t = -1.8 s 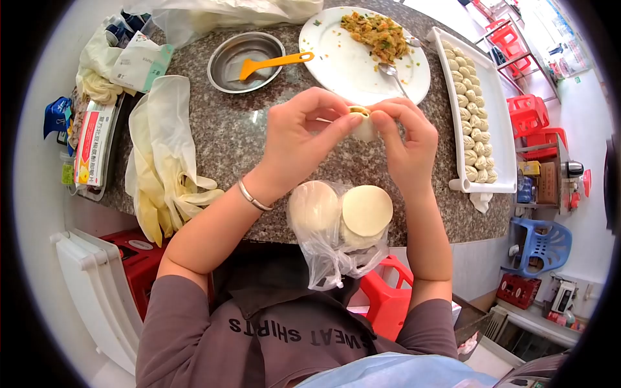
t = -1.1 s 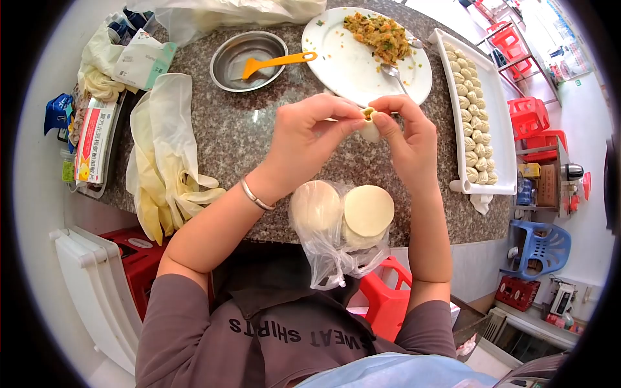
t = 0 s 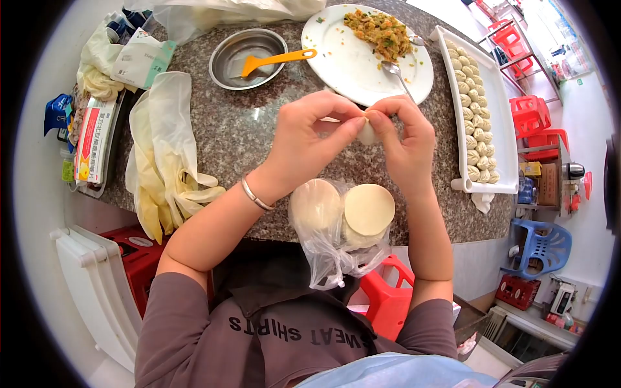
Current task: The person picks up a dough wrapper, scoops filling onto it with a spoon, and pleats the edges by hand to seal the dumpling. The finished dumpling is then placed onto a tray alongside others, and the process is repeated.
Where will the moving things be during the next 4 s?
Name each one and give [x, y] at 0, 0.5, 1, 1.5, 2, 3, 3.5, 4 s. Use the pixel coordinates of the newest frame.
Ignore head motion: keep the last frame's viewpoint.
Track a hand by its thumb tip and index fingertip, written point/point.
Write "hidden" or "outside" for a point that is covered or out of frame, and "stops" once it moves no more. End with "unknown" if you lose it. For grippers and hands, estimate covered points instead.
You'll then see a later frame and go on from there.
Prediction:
pleated dumpling: [367, 130] [359, 123] [355, 126] [364, 121] [372, 127] [478, 47] hidden hidden
left hand: [358, 127]/[362, 116] [350, 109]/[355, 108] [351, 113]/[355, 108] [347, 105]/[365, 105] [360, 109]/[367, 102] [353, 107]/[360, 100] [350, 107]/[359, 100] [348, 109]/[362, 106]
right hand: [370, 117]/[372, 113] [370, 111]/[372, 111] [365, 112]/[368, 111] [389, 103]/[384, 98] [372, 147]/[372, 109] [480, 40]/[480, 43] [475, 49]/[475, 60] [477, 45]/[473, 57]

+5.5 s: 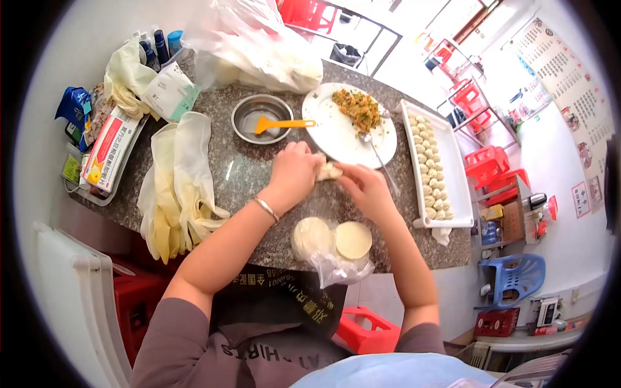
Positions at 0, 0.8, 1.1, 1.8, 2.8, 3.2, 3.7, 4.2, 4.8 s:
round dough wrapper / dumpling: [353, 240] [352, 244] [351, 247] [349, 241] [349, 241] [350, 243] [349, 249] [348, 243] [371, 208]
crumpled white tissue: [328, 172] [320, 162] stops
left hand: [315, 170]/[316, 168] [345, 232]/[350, 219] [341, 238]/[348, 226] [350, 204]/[351, 192] [310, 240]/[312, 217] [337, 252]/[330, 241] [334, 259]/[336, 250] [343, 251]/[345, 233] [365, 203]/[361, 210]
right hand: [341, 180]/[338, 171] [359, 233]/[363, 225] [358, 234]/[359, 229] [387, 224]/[389, 211] [364, 237]/[358, 226] [358, 245]/[363, 232] [362, 240]/[367, 227] [365, 236]/[367, 232] [372, 247]/[367, 235]

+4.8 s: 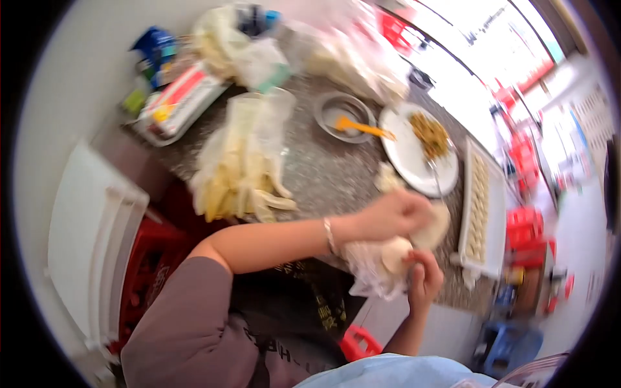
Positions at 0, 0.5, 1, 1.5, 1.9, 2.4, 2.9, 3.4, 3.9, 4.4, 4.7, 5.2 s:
round dough wrapper / dumpling: [431, 226] [413, 184] [412, 193] [405, 193] [403, 190] [406, 191] [408, 184] [407, 184] [406, 184] [406, 184] [402, 185] [404, 175]
long metal spoon: [437, 181] [437, 181] [439, 173] [438, 173] [437, 170] [425, 170] [419, 195] [425, 186] [421, 188] [418, 195] stops
left hand: [428, 220]/[421, 226] [413, 181]/[417, 179] [408, 190]/[412, 187] [401, 184]/[407, 186] [397, 180]/[403, 182] [399, 178]/[407, 182] [400, 164]/[411, 168] [402, 160]/[411, 170] [401, 159]/[410, 169] [402, 160]/[410, 168] [397, 161]/[407, 169] [398, 146]/[412, 162]
right hand: [417, 264]/[413, 253] [438, 200]/[444, 185] [445, 191]/[445, 182] [448, 191]/[446, 182] [443, 188]/[442, 180] [433, 187]/[430, 179] [430, 219]/[428, 207] [436, 211]/[434, 201] [430, 215]/[428, 205] [427, 217]/[425, 205] [428, 219]/[425, 207] [431, 217]/[430, 203]

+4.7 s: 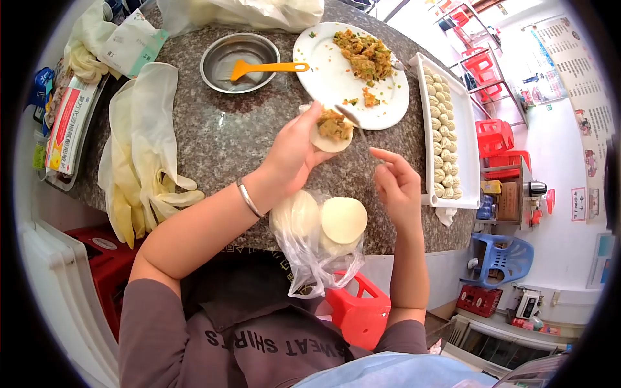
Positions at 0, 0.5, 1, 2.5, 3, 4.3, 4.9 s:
round dough wrapper / dumpling: [331, 132] [328, 121] [321, 110] [354, 114] [359, 122] [363, 130] [363, 129]
long metal spoon: [362, 135] [358, 136] [358, 127] [382, 99] stops
left hand: [315, 102]/[335, 107] [308, 84]/[339, 99] [302, 80]/[326, 87] [348, 123]/[351, 106] [351, 128]/[357, 118] stops
right hand: [378, 169]/[370, 152] [380, 167]/[376, 149] [377, 157]/[373, 140] [367, 119]/[362, 111] [370, 120]/[364, 121] [369, 126]/[367, 126] [372, 122]/[371, 121]

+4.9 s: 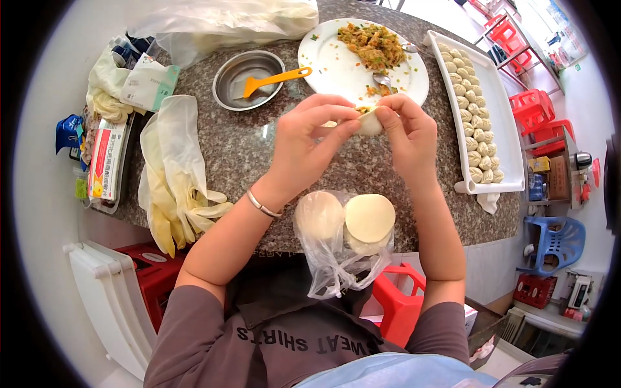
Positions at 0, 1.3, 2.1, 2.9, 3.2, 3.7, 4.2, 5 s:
round dough wrapper / dumpling: [368, 121] [357, 122] [364, 128] [364, 133] [359, 126] [349, 129] [356, 120] [400, 135]
left hand: [356, 125]/[357, 114] [351, 123]/[346, 115] [353, 127]/[353, 119] [353, 129]/[356, 121] [350, 118]/[352, 108] [345, 117]/[348, 111] [342, 111]/[354, 106] [353, 119]/[367, 118]
right hand: [376, 112]/[377, 111] [369, 118]/[371, 117] [370, 118]/[373, 114] [368, 121]/[371, 117] [370, 114]/[371, 114] [361, 116]/[364, 117] [378, 108]/[376, 107] [380, 155]/[384, 121]

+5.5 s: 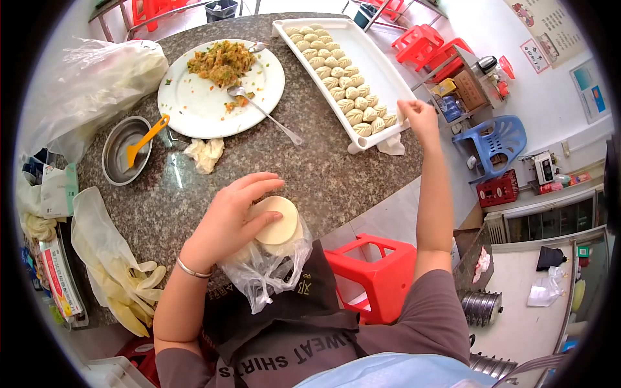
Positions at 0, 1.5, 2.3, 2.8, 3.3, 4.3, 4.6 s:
round dough wrapper / dumpling: [401, 114] [388, 119] stops
round dough wrapper / dumpling: [275, 219] [229, 159] [212, 150] [204, 143] [197, 137] [224, 145] [222, 142]
long metal spoon: [266, 114] [243, 95] [248, 143] [257, 103] [246, 98] stops
left hand: [279, 211]/[279, 193] [213, 159]/[225, 146] [182, 145]/[202, 132] [199, 148]/[206, 128] [193, 148]/[181, 122] [214, 158]/[213, 145] [213, 154]/[206, 139]
right hand: [399, 102]/[401, 106] [274, 108]/[266, 99] [283, 162]/[266, 149] [283, 123]/[276, 111] [215, 132]/[212, 125] [227, 140]/[227, 137] [231, 136]/[232, 133]

